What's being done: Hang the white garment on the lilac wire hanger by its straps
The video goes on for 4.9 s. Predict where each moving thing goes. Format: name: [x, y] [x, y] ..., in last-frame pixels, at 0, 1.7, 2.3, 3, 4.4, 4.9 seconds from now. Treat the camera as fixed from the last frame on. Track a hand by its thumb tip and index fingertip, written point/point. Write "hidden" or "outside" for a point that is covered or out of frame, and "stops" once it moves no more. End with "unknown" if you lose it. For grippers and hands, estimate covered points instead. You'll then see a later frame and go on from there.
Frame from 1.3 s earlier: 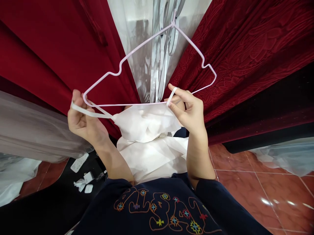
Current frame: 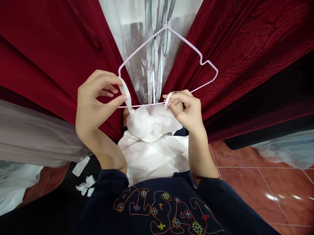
white strappy garment: [154, 140] hidden [161, 138] [161, 138] [154, 140] [152, 139]
left hand: [127, 99]/[126, 87] [110, 99]/[117, 104] [110, 98]/[116, 104] [109, 97]/[116, 102] [127, 103]/[134, 106] [98, 101]/[103, 96]

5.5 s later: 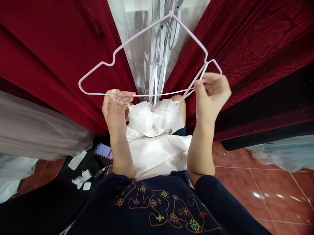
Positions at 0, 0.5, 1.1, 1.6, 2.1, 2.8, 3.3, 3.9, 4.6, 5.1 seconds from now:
lilac wire hanger: [157, 60] [159, 62] [158, 60] [166, 63] [166, 63] [159, 61] [164, 63] [167, 60] [161, 62] [152, 62]
left hand: [110, 88]/[121, 97] [108, 88]/[119, 99] [112, 92]/[121, 93] [101, 95]/[84, 77] [110, 65]/[109, 75] [99, 87]/[106, 87] [102, 88]/[109, 93] [121, 93]/[131, 98] [100, 98]/[101, 89] [111, 94]/[126, 101]
right hand: [196, 80]/[200, 79] [253, 70]/[259, 53] [175, 96]/[179, 81] [180, 91]/[187, 76] [177, 95]/[183, 79] [232, 81]/[236, 77] [217, 72]/[223, 57] [163, 100]/[161, 99] [161, 99]/[158, 99] [198, 92]/[201, 86]

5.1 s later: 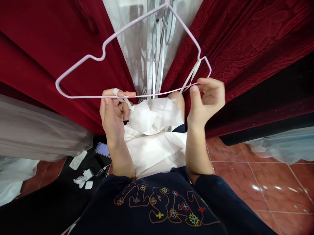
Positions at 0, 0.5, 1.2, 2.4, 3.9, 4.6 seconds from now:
lilac wire hanger: [147, 57] [150, 59] [162, 55] [168, 57] [163, 58] [164, 58]
left hand: [106, 92]/[122, 99] [111, 90]/[123, 102] [119, 85]/[128, 97] [113, 70]/[110, 65] [88, 88]/[103, 92] [95, 86]/[106, 95]
right hand: [195, 87]/[198, 81] [210, 63]/[212, 49] [175, 96]/[178, 79] [174, 89]/[187, 69] [217, 64]/[234, 47] [203, 80]/[216, 70]

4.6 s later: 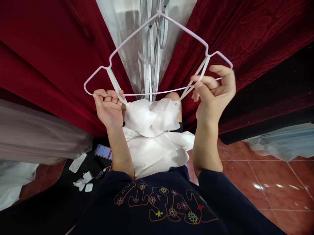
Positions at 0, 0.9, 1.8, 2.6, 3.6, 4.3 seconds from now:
lilac wire hanger: [158, 61] [154, 60] [147, 61] [150, 60] [158, 61] [165, 59]
left hand: [93, 89]/[103, 97] [67, 93]/[97, 79] [108, 87]/[118, 99] [108, 88]/[118, 100] [115, 94]/[119, 97] [114, 86]/[108, 78]
right hand: [196, 81]/[209, 71] [162, 92]/[162, 92] [186, 81]/[184, 75] [233, 63]/[243, 45] [174, 90]/[174, 89] [177, 90]/[177, 89]

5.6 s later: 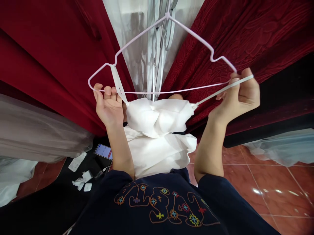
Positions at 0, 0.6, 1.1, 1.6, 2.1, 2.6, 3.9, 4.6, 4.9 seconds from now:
lilac wire hanger: [164, 60] [162, 62] [162, 63] [165, 61] [164, 61] [167, 60] [156, 62] [158, 61] [159, 61]
left hand: [96, 87]/[100, 88] [94, 88]/[99, 92] [97, 89]/[102, 93] [99, 89]/[104, 95] [99, 92]/[102, 94] [100, 92]/[102, 95] [108, 86]/[118, 96] [111, 86]/[121, 100] [118, 86]/[124, 101]
right hand: [232, 82]/[242, 73] [200, 70]/[210, 64] [195, 79]/[203, 80] [198, 81]/[204, 79] [194, 81]/[190, 85] [185, 85]/[173, 86] [168, 90]/[168, 97] [249, 68]/[246, 60] [184, 86]/[182, 86]

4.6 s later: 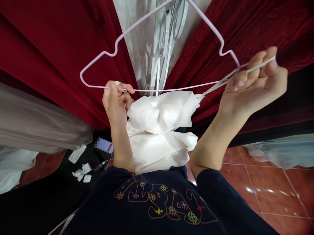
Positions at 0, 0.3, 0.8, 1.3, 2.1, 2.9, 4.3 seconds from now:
lilac wire hanger: [166, 51] [167, 50] [176, 52] [181, 51] [178, 50] [170, 53] [171, 53]
left hand: [113, 78]/[122, 93] [120, 78]/[126, 95] [101, 94]/[104, 82] [131, 85]/[121, 73] [88, 74]/[108, 93] [79, 75]/[102, 92] [81, 83]/[87, 73]
right hand: [265, 64]/[266, 54] [192, 81]/[189, 81] [176, 87]/[176, 79] [178, 88]/[179, 78] [205, 88]/[201, 75] [212, 64]/[217, 55] [159, 93]/[154, 92]

